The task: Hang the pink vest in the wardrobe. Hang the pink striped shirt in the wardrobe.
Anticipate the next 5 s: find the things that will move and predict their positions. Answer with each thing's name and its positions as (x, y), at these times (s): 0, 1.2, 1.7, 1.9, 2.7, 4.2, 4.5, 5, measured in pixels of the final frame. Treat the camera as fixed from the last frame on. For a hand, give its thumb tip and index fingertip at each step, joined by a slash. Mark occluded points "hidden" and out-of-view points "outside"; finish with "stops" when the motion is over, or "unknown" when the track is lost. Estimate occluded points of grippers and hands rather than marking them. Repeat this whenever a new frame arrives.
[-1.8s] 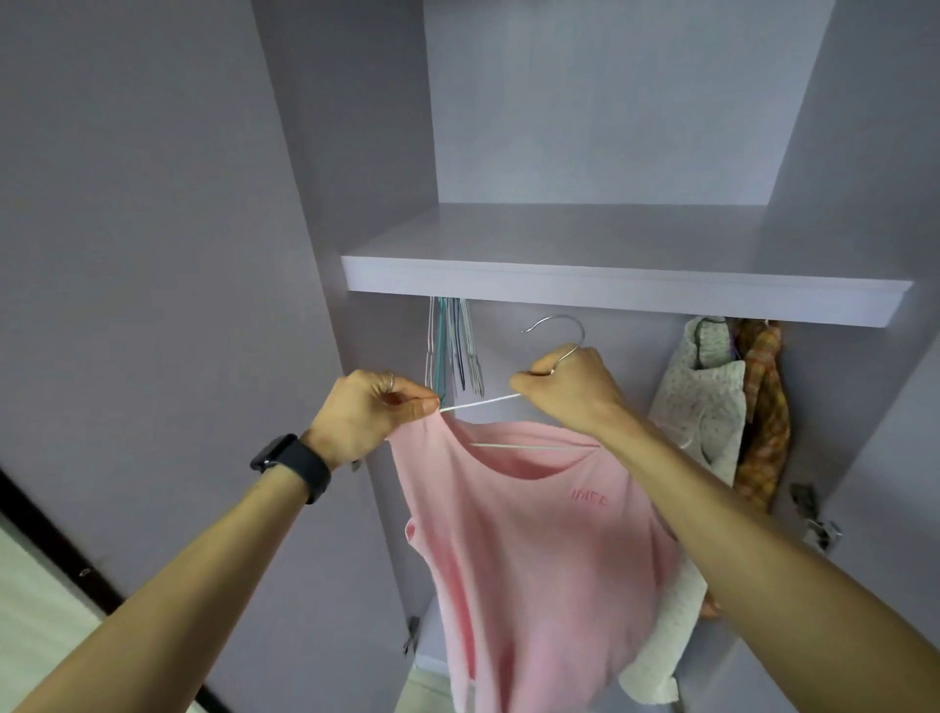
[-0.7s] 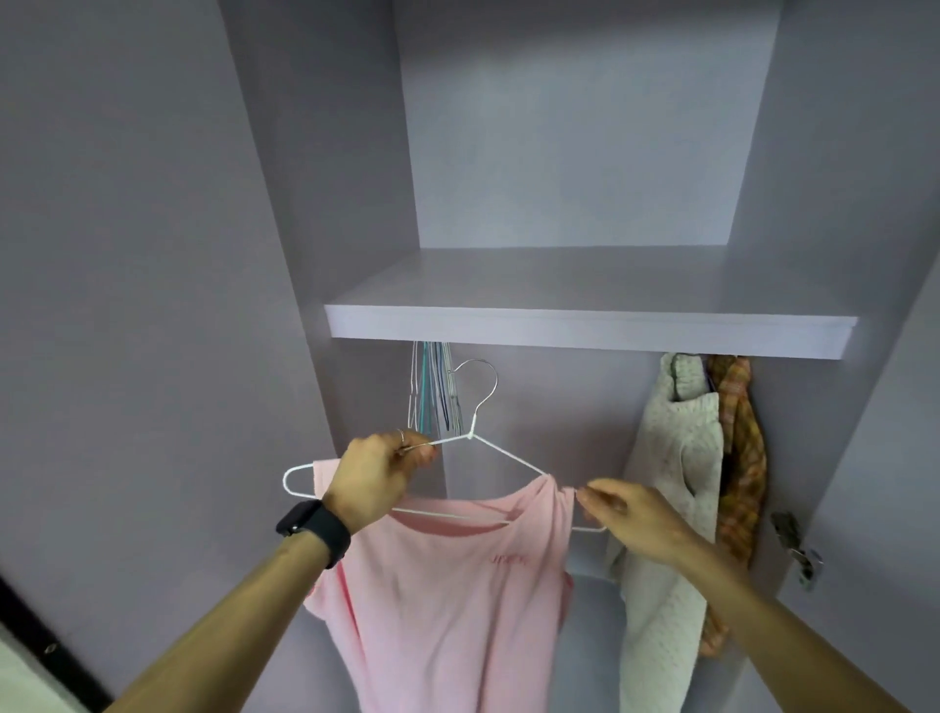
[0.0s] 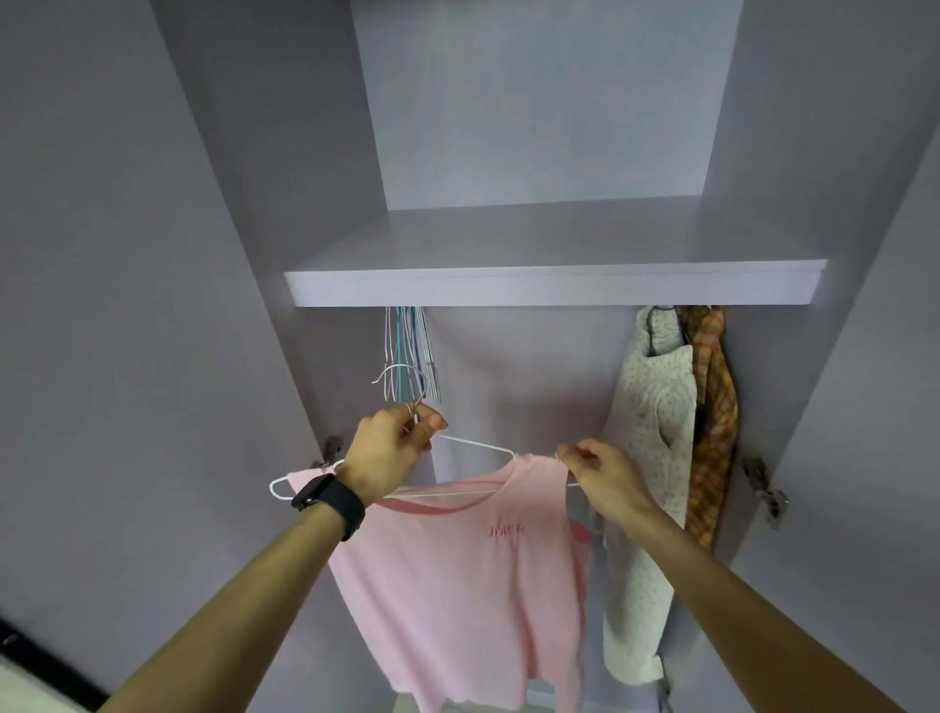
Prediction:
pink vest: (467, 588) (561, 583) (601, 498) (597, 483) (597, 426) hidden hidden hidden
white wire hanger: (429, 463) (546, 438) (606, 383) (617, 376) (629, 332) hidden hidden hidden
left hand: (435, 417)/(439, 429) (492, 398)/(497, 355) (547, 347)/(540, 289) (553, 346)/(542, 292) (552, 341)/(544, 291) unknown
right hand: (564, 446)/(566, 467) (606, 465)/(607, 475) (632, 403)/(630, 405) (637, 399)/(637, 400) (641, 363)/(654, 357) unknown

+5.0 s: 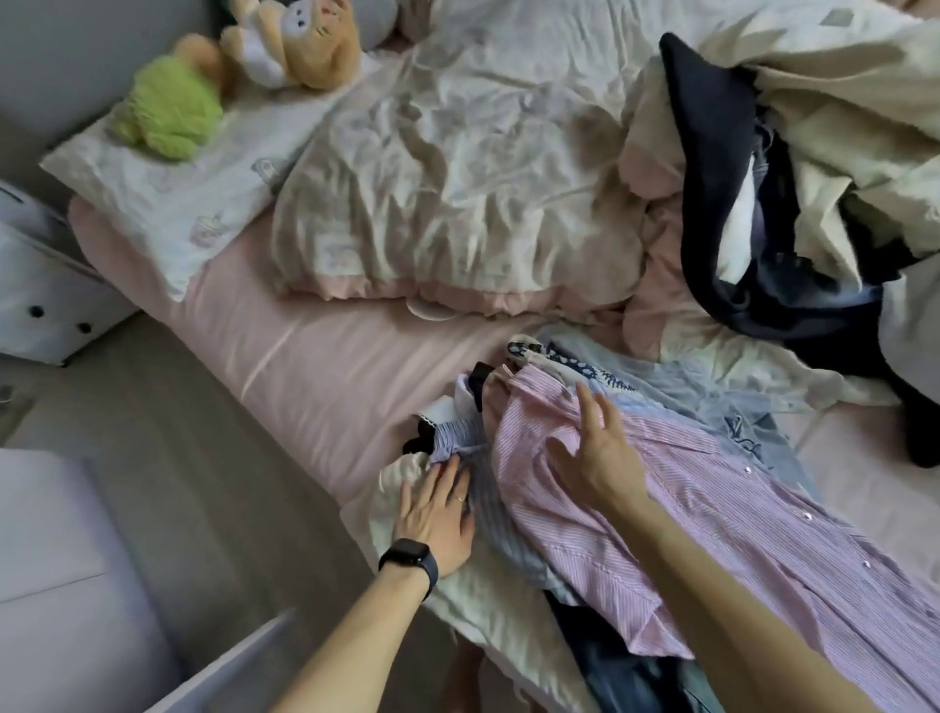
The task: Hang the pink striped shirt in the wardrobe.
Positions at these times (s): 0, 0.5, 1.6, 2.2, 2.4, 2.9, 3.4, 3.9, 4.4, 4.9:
pink striped shirt: (690, 522) (700, 544) hidden outside outside outside hidden hidden hidden hidden
left hand: (469, 507)/(462, 462) (441, 472)/(435, 422) unknown
right hand: (546, 440)/(578, 386) (698, 439)/(694, 451) unknown

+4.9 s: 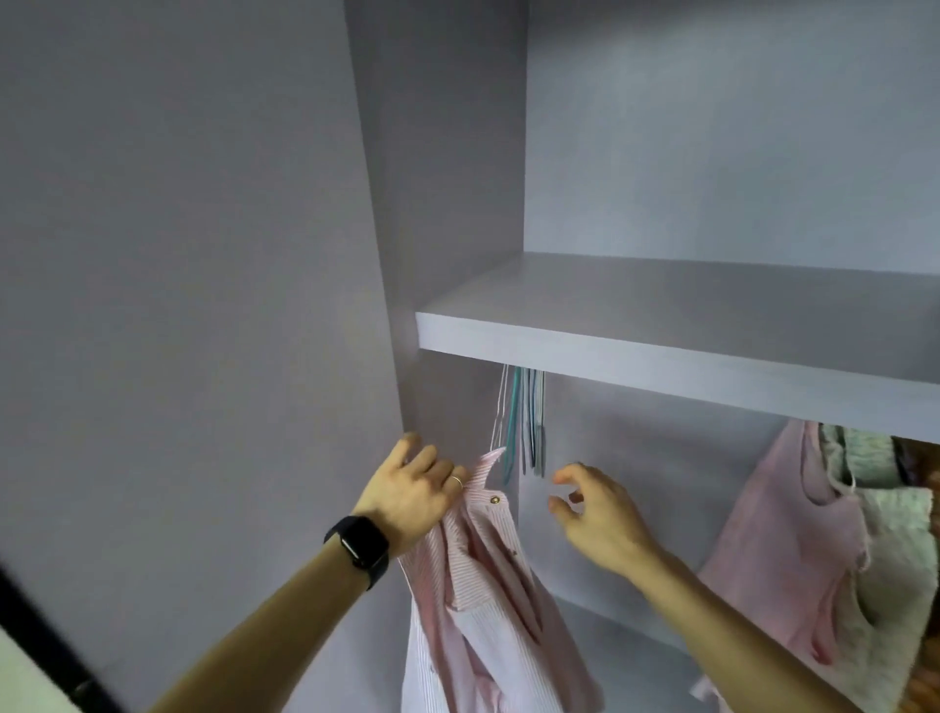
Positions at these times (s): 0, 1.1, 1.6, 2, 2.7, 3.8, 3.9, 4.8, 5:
pink striped shirt: (485, 603) (410, 563) (438, 658) outside outside outside outside outside outside
mint green hanger: hidden (564, 415) (657, 551) (631, 657) outside outside outside outside outside
left hand: (416, 487)/(436, 470) (377, 439)/(390, 428) (492, 528)/(471, 554) (577, 674)/(582, 706) outside (472, 605)/(450, 615) (464, 587)/(441, 599) (561, 564)/(543, 571) (589, 560)/(566, 573)
right hand: (554, 499)/(554, 482) (577, 411)/(574, 431) (726, 626)/(724, 694) outside outside (767, 642)/(779, 663) (758, 632)/(769, 644) outside (682, 684)/outside

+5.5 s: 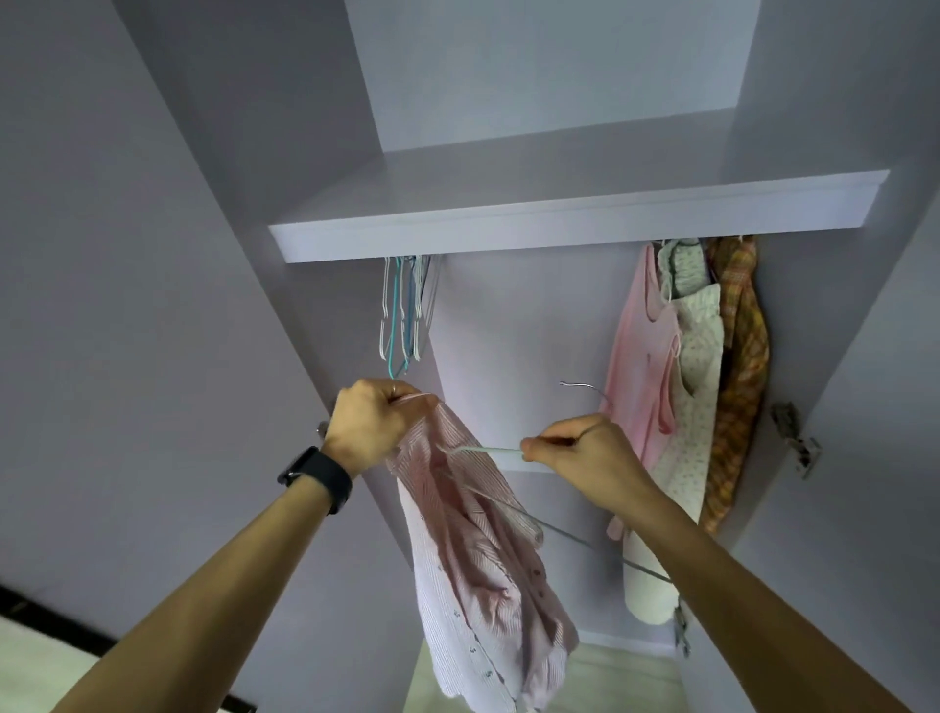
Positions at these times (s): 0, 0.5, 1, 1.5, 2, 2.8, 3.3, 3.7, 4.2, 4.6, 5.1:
pink striped shirt: (477, 559) (490, 561) (477, 526) (484, 491) (433, 499) (485, 494) (462, 491) (431, 479) (493, 488) (471, 496) (471, 463)
mint green hanger: (551, 492) (534, 499) (542, 442) (546, 333) (440, 332) (454, 409) (470, 355) (474, 359) (476, 365) (462, 366) (400, 340)
left hand: (429, 398)/(424, 413) (492, 440)/(481, 451) (517, 409)/(514, 393) (492, 320)/(478, 322) (389, 326)/(362, 345) (404, 415)/(405, 396) (427, 347)/(404, 368) (433, 353)/(440, 335) (386, 409)/(383, 381) (463, 326)/(465, 330) (393, 288)/(394, 293)
right hand: (522, 445)/(523, 456) (513, 445)/(518, 466) (549, 389)/(543, 396) (555, 463)/(555, 447) (549, 433)/(551, 442) (570, 321)/(566, 330) (568, 459)/(553, 446) (507, 354)/(522, 358) (519, 355)/(536, 371) (510, 387)/(517, 376) (620, 426)/(619, 416)

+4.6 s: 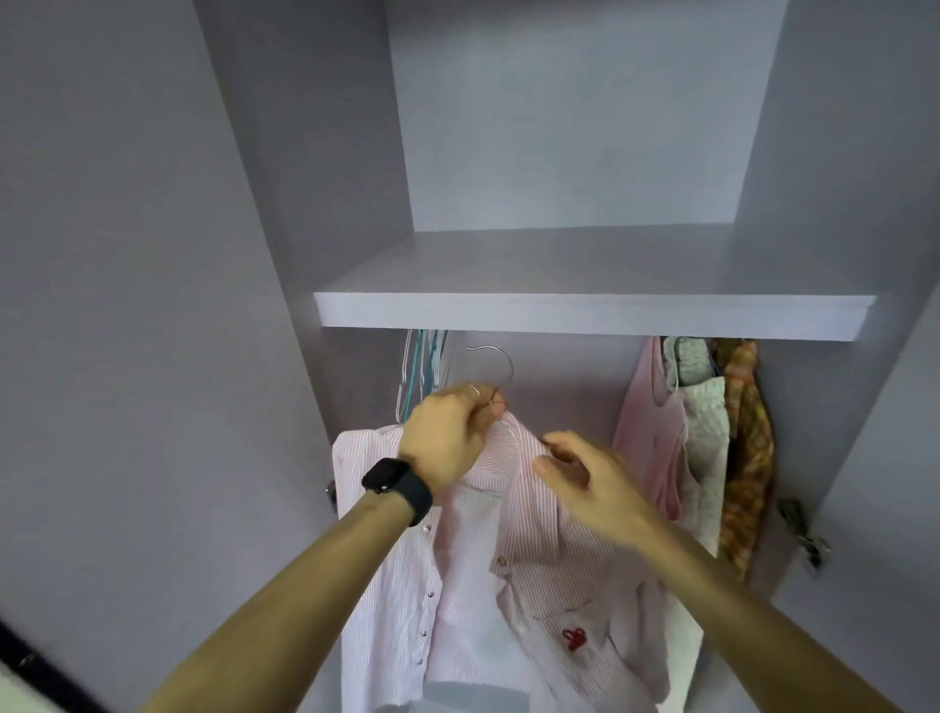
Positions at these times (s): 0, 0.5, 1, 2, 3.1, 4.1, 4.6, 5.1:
pink striped shirt: (492, 573) (490, 539) (500, 567) (511, 588) (493, 611) (558, 603) (563, 621) (517, 625)
mint green hanger: (492, 441) (436, 411) (494, 452) (568, 462) (506, 479) (530, 469) (504, 478) (497, 496)
left hand: (496, 403)/(496, 407) (435, 363)/(435, 367) (504, 408)/(504, 410) (422, 492)/(404, 513) (472, 472)/(471, 461) (526, 447)/(527, 441) (508, 431)/(509, 425) (500, 440)/(502, 434)
right hand: (536, 465)/(541, 454) (636, 512)/(635, 502) (540, 453)/(544, 448) (568, 410)/(585, 448) (572, 486)/(577, 498) (552, 456)/(552, 464) (582, 544)/(589, 566) (601, 547)/(600, 548)

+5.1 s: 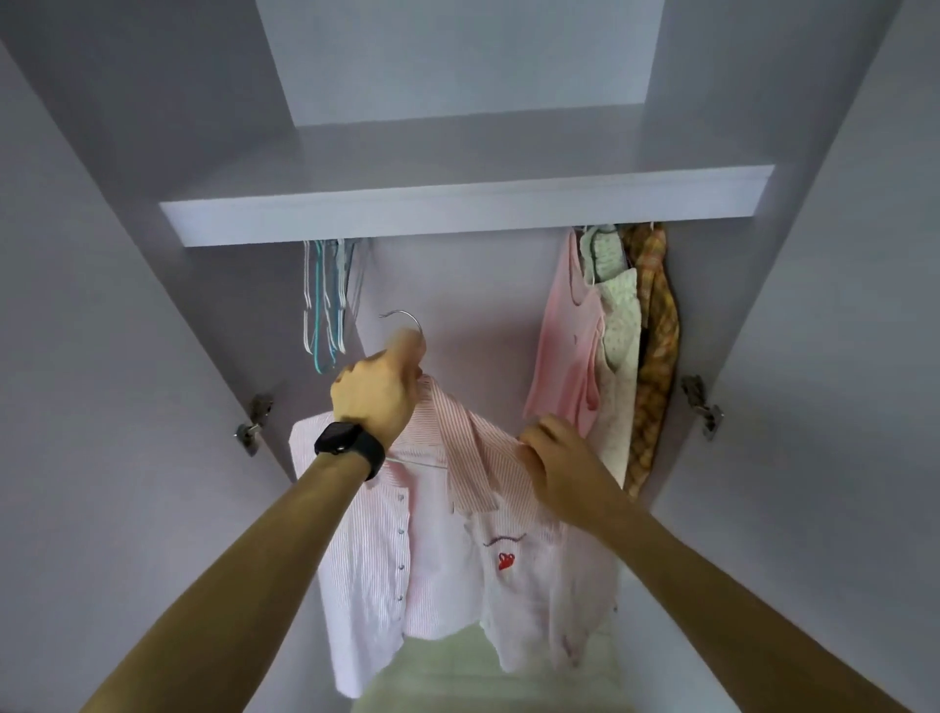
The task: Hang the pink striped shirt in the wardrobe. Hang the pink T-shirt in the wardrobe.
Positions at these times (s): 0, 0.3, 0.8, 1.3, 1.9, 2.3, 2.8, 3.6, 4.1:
pink striped shirt: (448, 529) (427, 515) (502, 481) (548, 425) (533, 374) (522, 380) (502, 378) hidden hidden
mint green hanger: (414, 412) (414, 398) (497, 354) (541, 312) (552, 255) (545, 262) hidden hidden hidden
left hand: (411, 355)/(412, 348) (415, 349)/(421, 342) (437, 327)/(445, 270) (468, 271)/(458, 214) (467, 273)/(456, 219) (464, 279)/(456, 219) (485, 355)/(483, 294) outside outside
right hand: (522, 444)/(522, 445) (517, 454)/(511, 441) (560, 432)/(563, 420) (582, 371)/(594, 360) (568, 295)/(594, 284) (554, 328)/(580, 295) (585, 376)/(588, 348) unknown

